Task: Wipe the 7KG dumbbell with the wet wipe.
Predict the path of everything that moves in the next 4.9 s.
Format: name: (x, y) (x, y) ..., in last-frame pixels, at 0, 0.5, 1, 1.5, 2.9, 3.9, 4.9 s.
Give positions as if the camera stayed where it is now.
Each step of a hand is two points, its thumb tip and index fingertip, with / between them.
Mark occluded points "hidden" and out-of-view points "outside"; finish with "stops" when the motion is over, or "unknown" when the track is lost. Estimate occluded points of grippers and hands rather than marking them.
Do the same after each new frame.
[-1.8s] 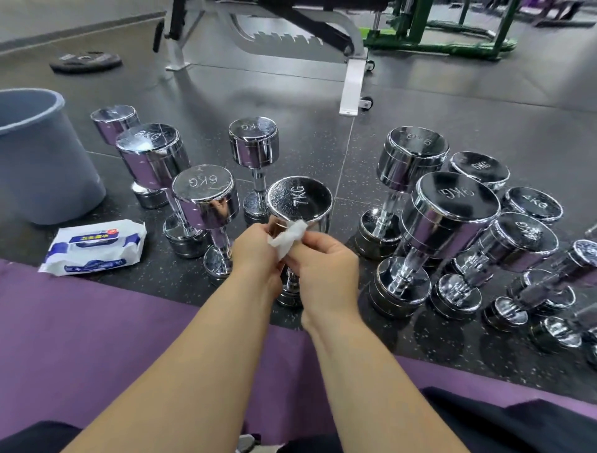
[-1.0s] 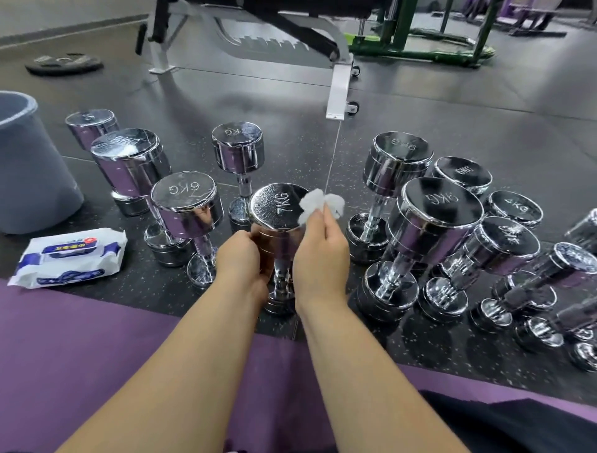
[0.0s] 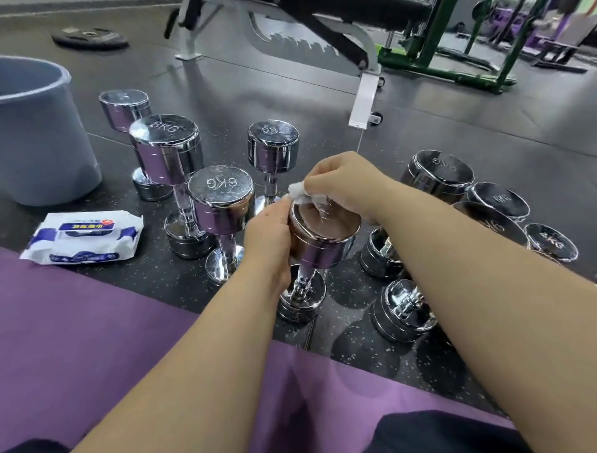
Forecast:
chrome 7KG dumbbell: (315, 254) (319, 253) (321, 255) (316, 256) (315, 254) (338, 232) (346, 202)
white wet wipe: (304, 193) (279, 224) (321, 224) (339, 233) (334, 271) (362, 242) (265, 223)
left hand: (296, 196)/(304, 201) (288, 240)/(291, 237) (320, 241)/(330, 238) (297, 222)/(306, 195) (288, 215)/(306, 226) (327, 185)/(353, 205) (202, 148)/(210, 143)
right hand: (308, 192)/(306, 199) (354, 222)/(347, 229) (329, 246)/(325, 242) (351, 237)/(359, 230) (338, 264)/(332, 248) (370, 203)/(347, 200) (267, 202)/(249, 209)

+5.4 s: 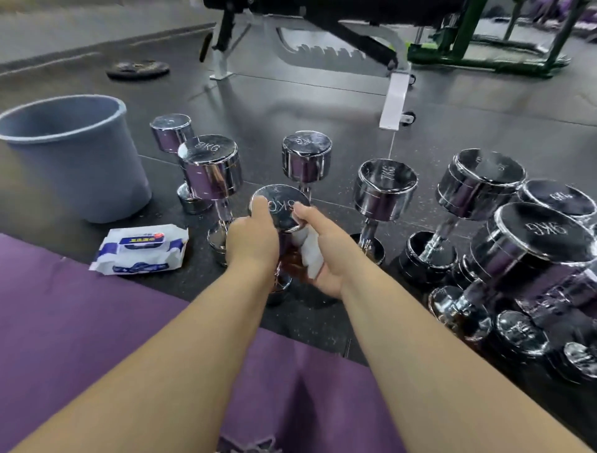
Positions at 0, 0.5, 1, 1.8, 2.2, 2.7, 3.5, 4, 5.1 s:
chrome 6KG dumbbell: (282, 240) (372, 301) (364, 276) (350, 289) (349, 285) (360, 277) (366, 276) (366, 276) (360, 274)
white wet wipe: (311, 252) (414, 301) (406, 295) (335, 238) (349, 247) (385, 262) (324, 220) (346, 213) (355, 203)
left hand: (259, 193)/(277, 222) (358, 247)/(374, 263) (355, 228)/(366, 247) (314, 224)/(355, 235) (317, 229)/(355, 240) (332, 231)/(339, 220) (324, 239)/(334, 255) (334, 223)/(341, 252) (335, 216)/(356, 190)
right hand: (292, 208)/(277, 222) (382, 248)/(376, 275) (378, 236)/(372, 274) (346, 244)/(340, 204) (359, 256)/(348, 213) (384, 240)/(378, 221) (414, 213)/(397, 215) (419, 217)/(393, 212) (361, 200)/(353, 204)

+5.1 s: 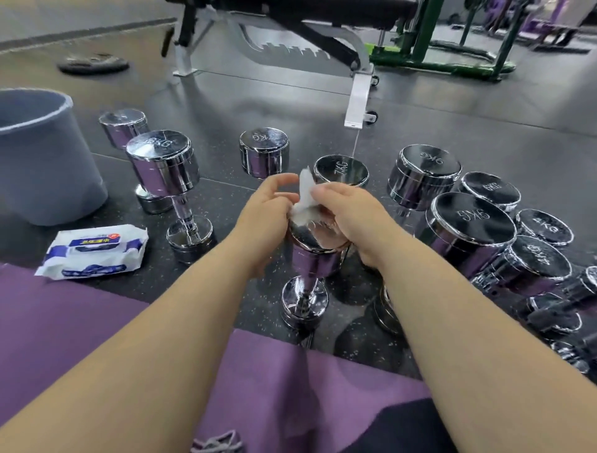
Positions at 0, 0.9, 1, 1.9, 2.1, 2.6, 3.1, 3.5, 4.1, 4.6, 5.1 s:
white wet wipe: (304, 196) (356, 257) (352, 241) (327, 253) (332, 270) (326, 257) (312, 276) (309, 266) (271, 232) (292, 219) (284, 257)
left hand: (287, 209)/(305, 183) (294, 220)/(315, 212) (295, 221)/(319, 214) (292, 226)/(309, 225) (282, 238)/(300, 243) (308, 268)/(322, 280) (291, 255)/(293, 256) (305, 266)/(294, 233) (277, 255)/(281, 246) (282, 230)/(304, 224) (295, 275)/(296, 275)
right hand: (310, 193)/(302, 197) (337, 253)/(315, 259) (349, 244)/(331, 237) (333, 255)/(335, 254) (338, 268)/(337, 267) (322, 259)/(332, 259) (317, 285)/(316, 280) (304, 269)/(320, 282) (349, 238)/(333, 248) (354, 238)/(334, 248) (349, 240)/(331, 245)

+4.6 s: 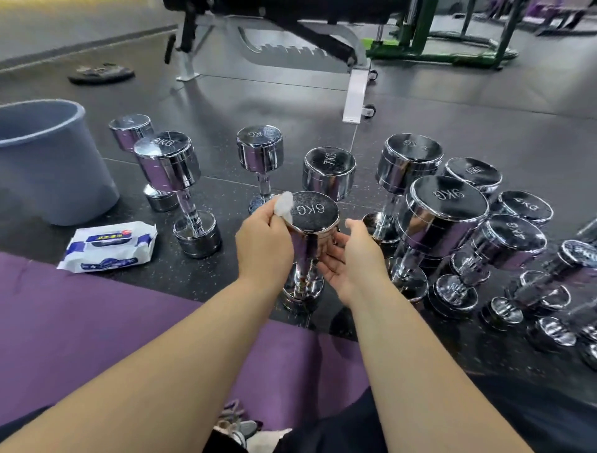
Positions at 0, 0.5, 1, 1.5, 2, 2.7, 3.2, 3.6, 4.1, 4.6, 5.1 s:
chrome 6KG dumbbell: (307, 249) (307, 249) (288, 245) (240, 242) (219, 277) (223, 275) (221, 271) (221, 269) (228, 269) stops
white wet wipe: (284, 205) (277, 241) (252, 233) (194, 215) (217, 239) (242, 264) (243, 267) (244, 269) (245, 271) (241, 273) (221, 273)
left hand: (275, 216)/(294, 210) (288, 258)/(288, 256) (255, 192)/(287, 216) (179, 214)/(191, 213) (185, 262)/(200, 259) (234, 265)/(247, 255) (246, 262)/(248, 269) (234, 275)/(234, 271) (242, 268)/(238, 271) (230, 274)/(225, 277) (204, 273)/(200, 268)
right hand: (341, 222)/(322, 230) (337, 224)/(320, 229) (308, 222)/(289, 225) (238, 251)/(237, 247) (216, 275)/(215, 270) (255, 250)/(251, 259) (261, 241)/(257, 255) (262, 238)/(256, 252) stops

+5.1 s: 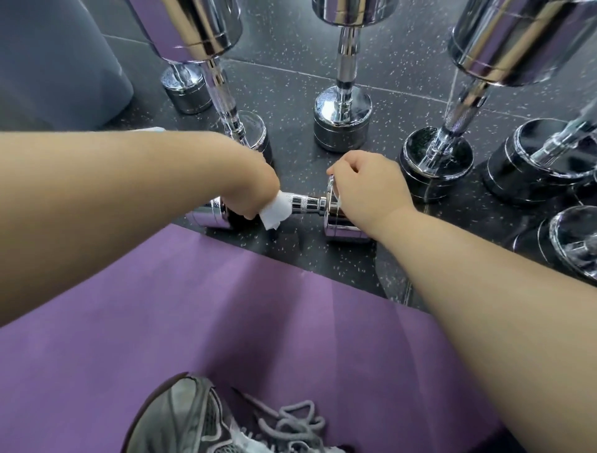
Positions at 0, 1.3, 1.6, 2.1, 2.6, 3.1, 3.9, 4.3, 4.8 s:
chrome 6KG dumbbell: (285, 203) (286, 205) (277, 210) (274, 219) (407, 153) (466, 161) (456, 166) (444, 168) (462, 167)
white wet wipe: (275, 210) (271, 205) (332, 205) (333, 230) hidden hidden (589, 69) (517, 31) outside
left hand: (252, 209)/(245, 201) (267, 185)/(289, 187) (316, 198)/(314, 203) (363, 182)/(326, 215) (396, 54)/(425, 113) (461, 0)/(450, 62) (570, 115)/(587, 81) (578, 91)/outside (541, 111)/outside
right hand: (344, 162)/(335, 177) (349, 157)/(343, 177) (395, 205)/(380, 225) (376, 204)/(342, 224) (460, 31)/(439, 36) (539, 32)/(481, 49) outside/(481, 59) outside/(476, 58) outside/(459, 78)

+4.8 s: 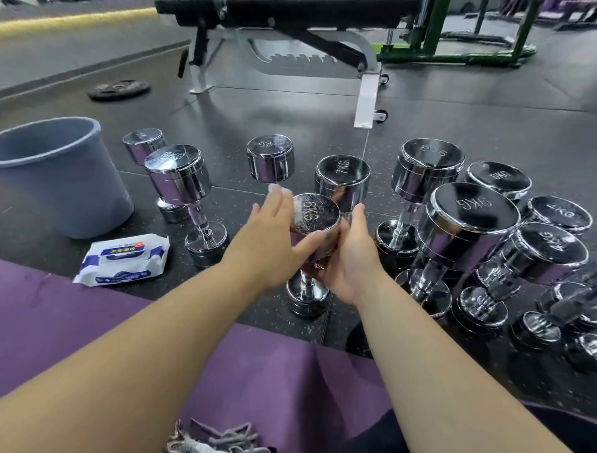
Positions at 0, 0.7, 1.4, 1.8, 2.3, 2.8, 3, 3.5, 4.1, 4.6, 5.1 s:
white wet wipe: (273, 189) (276, 205) (281, 206) (291, 197) (316, 192) (345, 198) (340, 205) (337, 237) (331, 234) (309, 259) (289, 246)
left hand: (321, 230)/(293, 184) (282, 214)/(304, 222) (282, 206)/(308, 223) (274, 195)/(301, 211) (276, 181)/(305, 197) (291, 193)/(312, 211) (293, 195)/(311, 213) (287, 190)/(314, 211) (277, 198)/(305, 217) (274, 214)/(304, 237) (293, 248)/(297, 248)
right hand: (360, 204)/(310, 212) (349, 200)/(317, 221) (349, 190)/(320, 201) (338, 190)/(319, 202) (324, 168)/(304, 192) (332, 207)/(322, 208) (336, 211)/(344, 216) (337, 238)/(333, 214) (327, 229)/(332, 223) (304, 256)/(311, 253) (297, 241)/(307, 248)

